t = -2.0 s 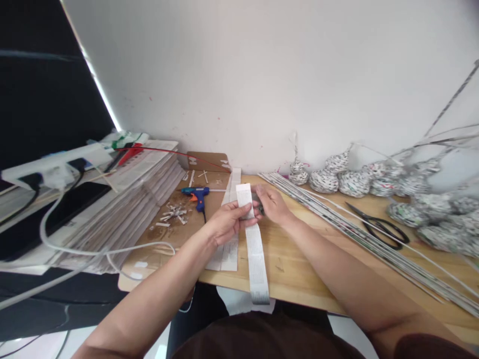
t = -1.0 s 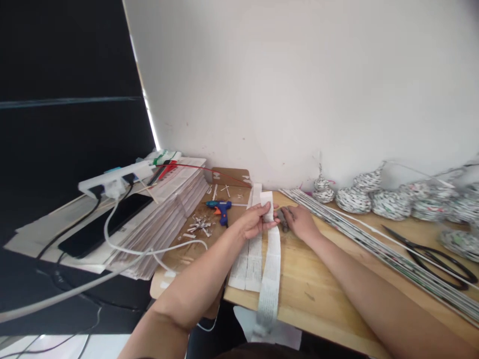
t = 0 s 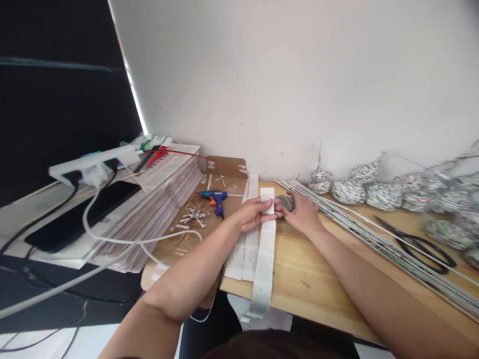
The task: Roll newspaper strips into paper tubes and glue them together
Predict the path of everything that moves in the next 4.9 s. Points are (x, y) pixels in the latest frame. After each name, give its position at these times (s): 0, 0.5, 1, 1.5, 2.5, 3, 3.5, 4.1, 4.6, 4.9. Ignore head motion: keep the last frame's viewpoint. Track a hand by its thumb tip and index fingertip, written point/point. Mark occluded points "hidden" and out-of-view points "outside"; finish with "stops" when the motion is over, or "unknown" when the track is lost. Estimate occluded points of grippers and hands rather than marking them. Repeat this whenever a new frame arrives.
left hand: (272, 203)/(279, 202) (272, 201)/(280, 202) (275, 205)/(282, 206) (276, 205)/(282, 206) (279, 204)/(281, 212) (280, 205)/(281, 213) (281, 205)/(281, 213) (282, 206)/(282, 212) (283, 210)/(283, 213) (283, 211)/(283, 214)
right hand: (278, 205)/(287, 195) (280, 202)/(283, 201) (279, 205)/(286, 206) (291, 192)/(284, 194) (280, 204)/(273, 209) (279, 205)/(272, 209) (279, 203)/(276, 211) stops

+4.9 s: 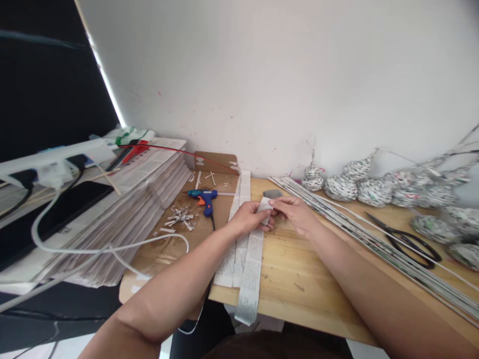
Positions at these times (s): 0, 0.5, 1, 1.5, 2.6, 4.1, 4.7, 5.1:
left hand: (276, 210)/(275, 213) (273, 205)/(273, 212) (270, 202)/(272, 208) (273, 206)/(274, 211) stops
right hand: (269, 201)/(269, 207) (275, 197)/(266, 197) (276, 203)/(266, 195) (274, 201)/(267, 202) (273, 203)/(268, 207) (273, 201)/(269, 206) stops

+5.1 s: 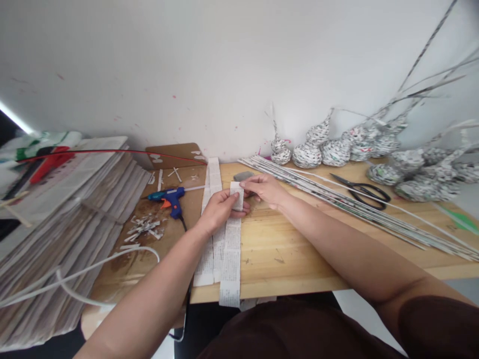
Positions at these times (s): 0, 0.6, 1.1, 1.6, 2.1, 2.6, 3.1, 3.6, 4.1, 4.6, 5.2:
left hand: (243, 193)/(246, 197) (245, 195)/(248, 198) (248, 196)/(244, 192) (244, 193)/(245, 197) (250, 198)/(250, 200) (249, 197)/(252, 201) (252, 200)/(255, 203) (250, 198)/(255, 203) (253, 200)/(256, 204) (254, 203)/(256, 205) (256, 203)/(257, 208)
right hand: (240, 184)/(240, 187) (237, 184)/(242, 189) (232, 185)/(245, 190) (233, 189)/(235, 191) (232, 189)/(241, 192) (233, 190)/(238, 195) (232, 191)/(246, 192) (233, 193)/(239, 193) (234, 190)/(244, 192) (235, 187)/(246, 190) (236, 184)/(246, 189)

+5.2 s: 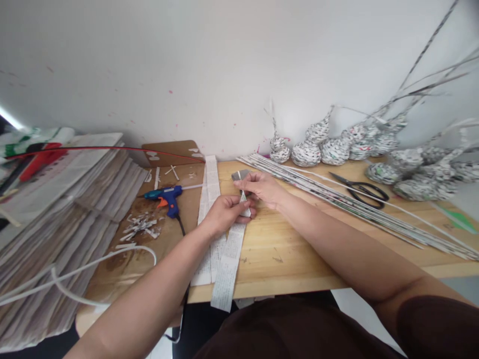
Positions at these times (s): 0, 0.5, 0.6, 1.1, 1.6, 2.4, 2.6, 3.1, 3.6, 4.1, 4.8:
right hand: (235, 183)/(244, 187) (235, 184)/(243, 189) (234, 187)/(238, 193) (235, 187)/(240, 193) (236, 186)/(245, 190) (235, 191)/(238, 195) (236, 186)/(244, 191) (236, 191)/(238, 195) (236, 191)/(246, 192) (237, 192)/(239, 196) (238, 189)/(244, 192)

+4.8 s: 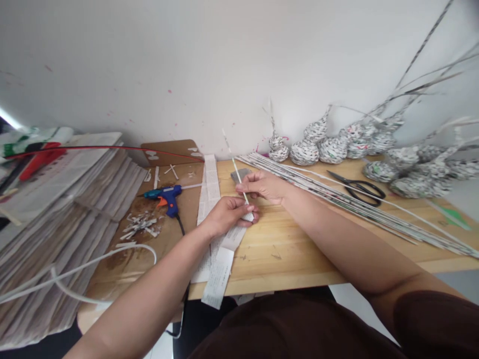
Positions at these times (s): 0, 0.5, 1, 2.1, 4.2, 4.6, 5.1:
right hand: (236, 188)/(242, 190) (236, 187)/(238, 192) (238, 186)/(242, 190) (241, 167)/(245, 166) (258, 138)/(247, 144) (239, 177)/(232, 179) (233, 182)/(240, 186)

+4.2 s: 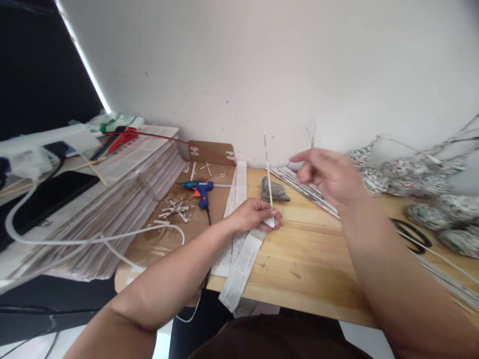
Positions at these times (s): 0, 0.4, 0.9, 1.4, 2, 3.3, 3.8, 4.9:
newspaper strip (rolls into a thin tube): (255, 237) (256, 236) (260, 237) (261, 234) (261, 234) (264, 233) (268, 229) (273, 229)
left hand: (284, 212)/(282, 219) (282, 213)/(282, 219) (284, 216)/(284, 220) (283, 214)/(283, 220) (284, 216)/(281, 222) (286, 219)/(282, 226) stops
right hand: (305, 155)/(289, 159) (274, 187)/(265, 188) (269, 191)/(272, 196) (268, 192)/(267, 197) (271, 190)/(275, 197) (276, 183)/(277, 190) (277, 185)/(270, 191) (279, 182)/(278, 188)

